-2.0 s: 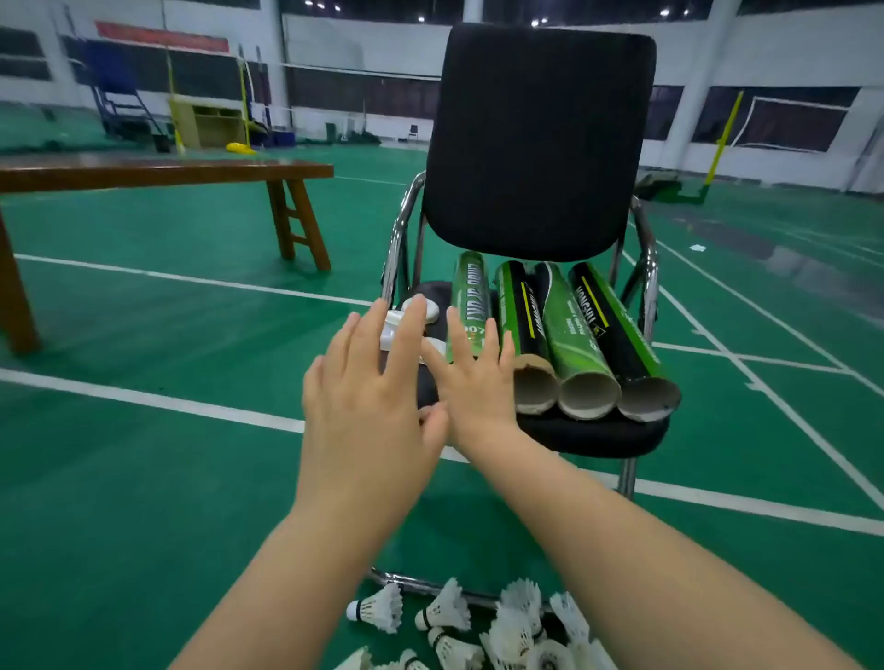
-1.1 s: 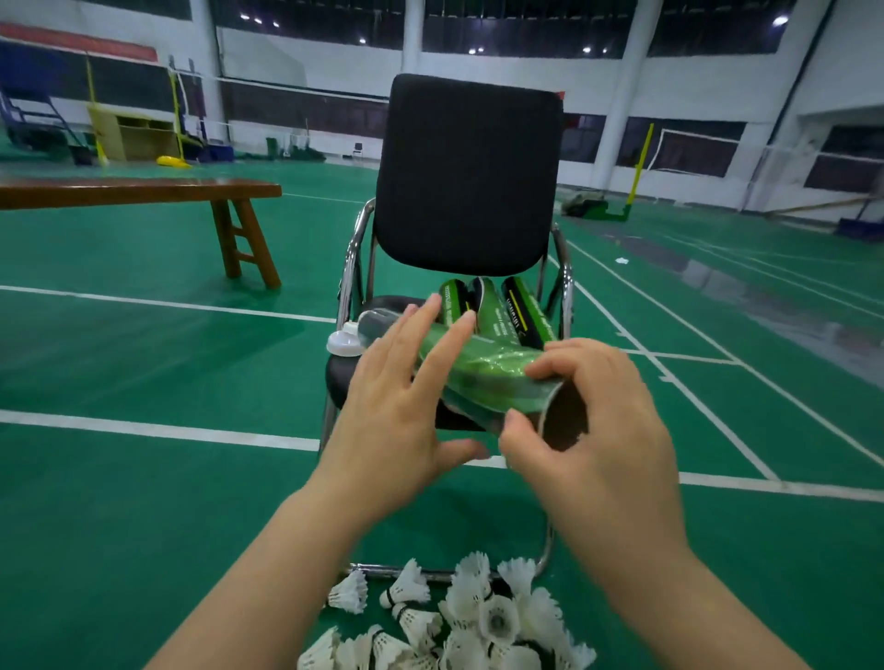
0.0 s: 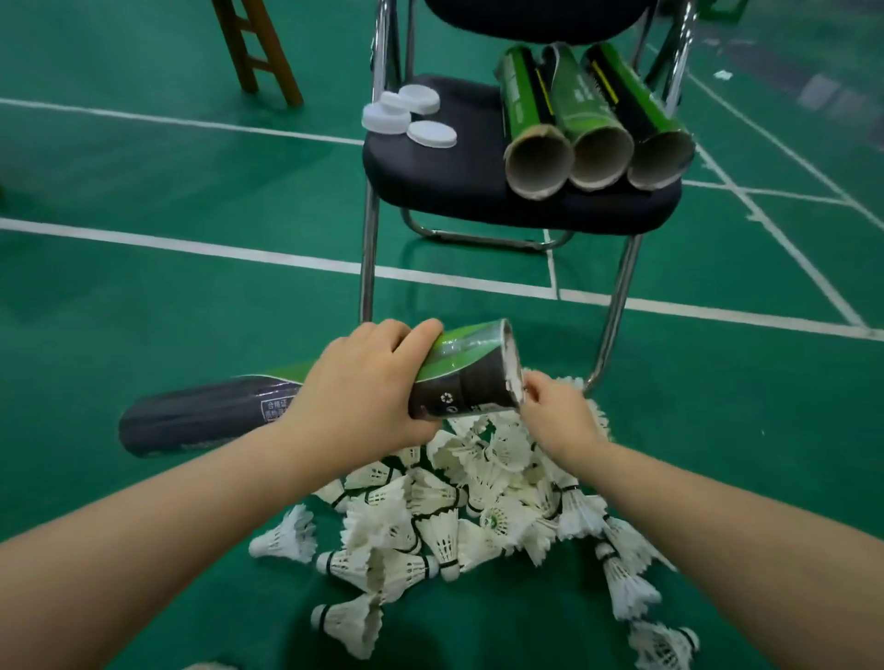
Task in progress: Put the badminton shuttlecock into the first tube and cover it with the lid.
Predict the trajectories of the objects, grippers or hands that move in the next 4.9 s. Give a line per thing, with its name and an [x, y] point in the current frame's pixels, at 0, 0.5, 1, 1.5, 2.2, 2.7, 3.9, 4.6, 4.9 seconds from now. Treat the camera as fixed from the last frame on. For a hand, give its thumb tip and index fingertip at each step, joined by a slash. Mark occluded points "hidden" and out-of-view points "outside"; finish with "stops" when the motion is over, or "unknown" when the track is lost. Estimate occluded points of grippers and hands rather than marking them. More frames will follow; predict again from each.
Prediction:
green and black shuttlecock tube: [325, 394] [384, 395] [388, 406] [412, 410] [413, 415] [413, 405] [418, 395] [426, 363] [433, 360]
white feather shuttlecock: hidden [526, 439] [529, 360] hidden hidden hidden hidden hidden hidden
white feather shuttlecock: hidden hidden hidden hidden [519, 401] [543, 398] hidden hidden hidden
white feather shuttlecock: hidden [523, 382] [523, 382] [523, 382] [523, 382] [523, 382] [523, 382] [528, 367] [546, 328]
left hand: [438, 416]/[436, 325] [451, 442]/[444, 369] [450, 427]/[436, 357] [457, 454]/[445, 380] [453, 469]/[440, 401] [458, 452]/[445, 387] [463, 428]/[437, 359] [482, 406]/[462, 341] [480, 403]/[462, 343]
right hand: [520, 385]/[515, 399] [504, 439]/[511, 449] [528, 362]/[525, 383] [503, 425]/[462, 410] [527, 419]/[520, 395] [528, 396]/[528, 399] [506, 353]/[496, 379] [539, 374]/[531, 383] [560, 311]/[554, 324]

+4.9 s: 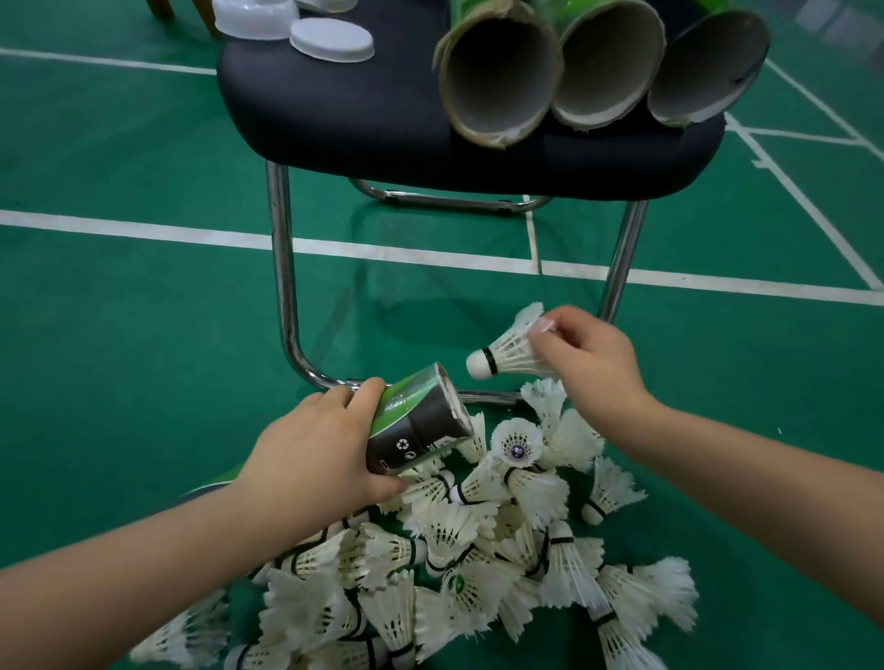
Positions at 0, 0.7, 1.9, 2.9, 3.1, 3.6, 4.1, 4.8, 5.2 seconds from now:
green and black shuttlecock tube: [283, 486] [296, 524] [312, 522] [340, 523] [334, 526] [343, 521] [342, 520] [338, 527] [323, 511]
white feather shuttlecock: [517, 445] [517, 445] [522, 402] hidden hidden hidden hidden hidden hidden
left hand: [419, 467]/[394, 374] [469, 522]/[453, 413] [443, 504]/[416, 406] [474, 512]/[447, 414] [465, 515]/[438, 419] [472, 510]/[447, 415] [473, 512]/[444, 419] [469, 513]/[442, 420] [440, 496]/[414, 416]
right hand: [533, 324]/[525, 341] [452, 534]/[432, 516] [539, 383]/[543, 411] [484, 431]/[485, 460] [567, 403]/[561, 409] [581, 415]/[584, 436] [546, 408]/[558, 437] [480, 406]/[473, 440] [513, 415]/[515, 382]

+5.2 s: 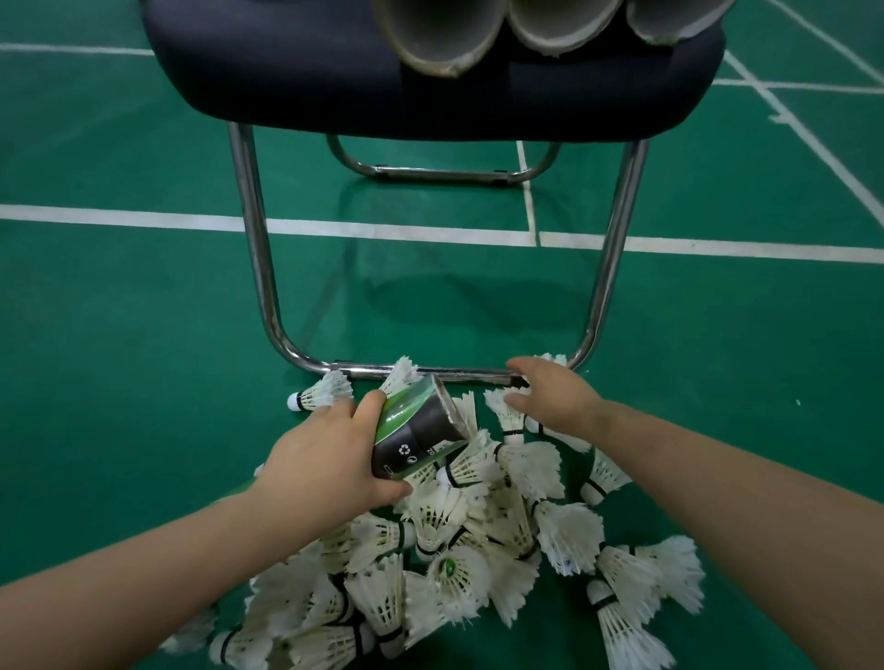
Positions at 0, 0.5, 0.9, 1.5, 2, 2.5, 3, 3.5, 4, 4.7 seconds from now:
green and black shuttlecock tube: [293, 495] [288, 495] [277, 501] [276, 514] [313, 468] [309, 465] [278, 470] [170, 485] [144, 485] [145, 503]
white feather shuttlecock: [507, 413] [494, 393] [445, 381] hidden hidden hidden hidden hidden hidden hidden
white feather shuttlecock: [552, 363] [552, 363] [552, 363] [552, 363] [540, 380] [521, 348] [440, 362] hidden hidden hidden
white feather shuttlecock: [401, 376] [401, 376] [401, 376] [401, 376] [401, 376] [401, 376] [401, 376] [401, 376] [383, 383] [268, 352]
left hand: [419, 477]/[392, 393] [415, 474]/[385, 386] [412, 478]/[376, 393] [439, 492]/[408, 391] [448, 447]/[412, 355] [435, 441]/[399, 353] [422, 448]/[378, 362] [319, 424]/[263, 343] [287, 424]/[235, 350] [289, 444]/[244, 375]
right hand: [505, 391]/[507, 357] [504, 372]/[501, 380] [448, 372]/[449, 388] [424, 478]/[399, 472] [548, 366]/[546, 338] [532, 339]/[530, 348] [418, 368]/[414, 381] [377, 293]/[361, 335] [382, 383]/[400, 388] [272, 354]/[288, 406]

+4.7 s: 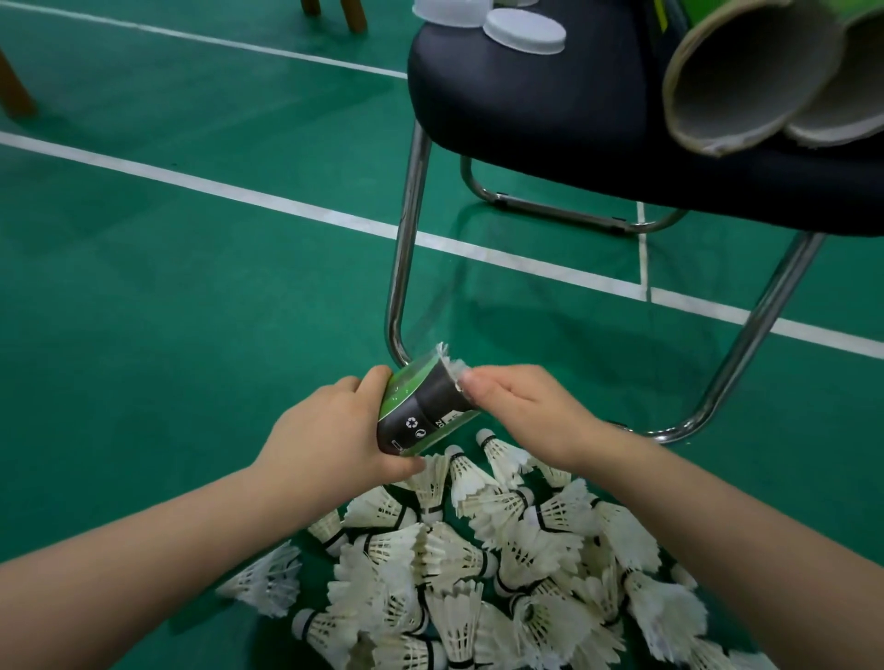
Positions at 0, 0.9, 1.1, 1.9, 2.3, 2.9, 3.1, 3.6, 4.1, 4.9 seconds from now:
green and black shuttlecock tube: [304, 477] [266, 489] [258, 489] [268, 493] [269, 514] [267, 516] [262, 515] [209, 523] [203, 523] [209, 531]
white feather shuttlecock: hidden [432, 403] [428, 396] [404, 380] hidden hidden hidden hidden hidden hidden
left hand: [432, 454]/[397, 378] [385, 454]/[345, 382] [379, 455]/[337, 391] [391, 457]/[352, 384] [400, 483]/[369, 400] [394, 479]/[358, 402] [390, 475]/[353, 399] [350, 467]/[304, 391] [338, 473]/[294, 398] [345, 480]/[301, 406]
right hand: [451, 370]/[452, 421] [433, 384]/[446, 404] [416, 403]/[439, 420] [404, 368]/[381, 406] [359, 444]/[351, 461] [471, 480]/[474, 510] [467, 470]/[469, 493] [465, 422]/[470, 443] [346, 572]/[371, 526] [412, 492]/[388, 506]

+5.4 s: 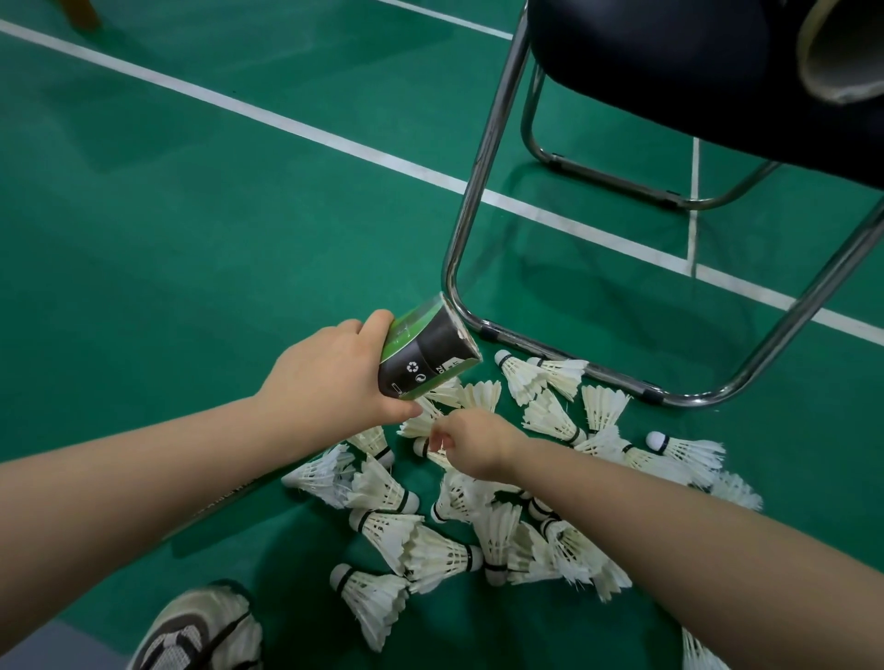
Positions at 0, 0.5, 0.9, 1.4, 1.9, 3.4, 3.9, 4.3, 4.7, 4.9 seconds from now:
green and black shuttlecock tube: [311, 419] [303, 430] [303, 436] [291, 435] [299, 434] [189, 454] [204, 433] [298, 409] [386, 401] [422, 394]
white feather shuttlecock: [460, 497] [460, 497] [460, 485] [529, 326] [459, 335] hidden hidden hidden hidden hidden
bluish white shuttlecock: [322, 475] [322, 475] [322, 475] [322, 475] [322, 475] [320, 476] [389, 362] [485, 299] hidden hidden
left hand: [427, 400]/[392, 330] [424, 413]/[388, 339] [428, 420]/[393, 342] [413, 416]/[379, 345] [420, 414]/[388, 341] [314, 426]/[275, 364] [327, 406]/[288, 345] [424, 389]/[390, 318] [526, 396]/[494, 302] [567, 390]/[531, 294]
right hand: [458, 442]/[432, 447] [461, 450]/[436, 453] [465, 446]/[465, 458] [533, 332]/[511, 322] [458, 315]/[438, 314] [313, 448]/[341, 450] [396, 350]/[395, 364] [503, 288]/[520, 302] [531, 382]/[498, 352] [535, 369]/[522, 351]

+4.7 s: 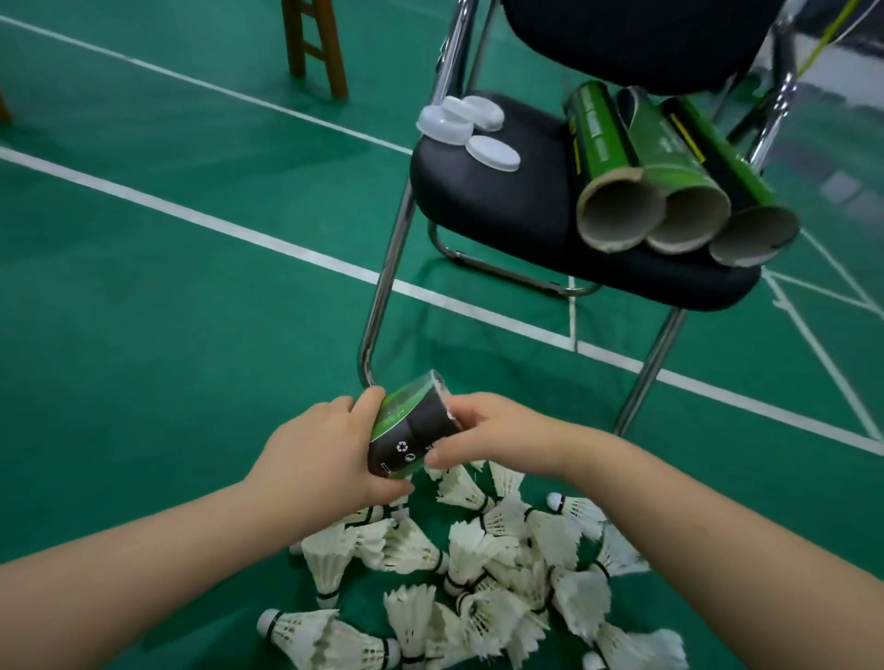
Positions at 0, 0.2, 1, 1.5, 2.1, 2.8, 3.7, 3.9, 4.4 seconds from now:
green and black shuttlecock tube: [297, 490] [330, 481] [347, 275] [337, 277] [344, 295] [310, 356] [258, 395] [263, 372] [250, 389]
deep translucent white lid: [445, 126] [445, 126] [445, 126] [432, 129] [469, 61] [389, 228] [329, 293] [299, 292] [287, 315]
shallow white lid: [464, 110] [464, 110] [451, 90] [455, 99] [462, 110] stops
left hand: [422, 473]/[394, 393] [453, 465]/[423, 386] [430, 214]/[381, 179] [410, 229]/[368, 195] [426, 258]/[387, 208] [393, 345]/[353, 256] [207, 179]/[352, 261] [271, 232]/[331, 262] [242, 248]/[286, 251]
right hand: [419, 462]/[396, 436] [424, 450]/[417, 434] [439, 84]/[445, 79] [411, 131]/[445, 132] [476, 40]/[484, 79] [408, 166]/[377, 177] [317, 237]/[294, 247] [307, 208]/[281, 226] [286, 235]/[285, 238]

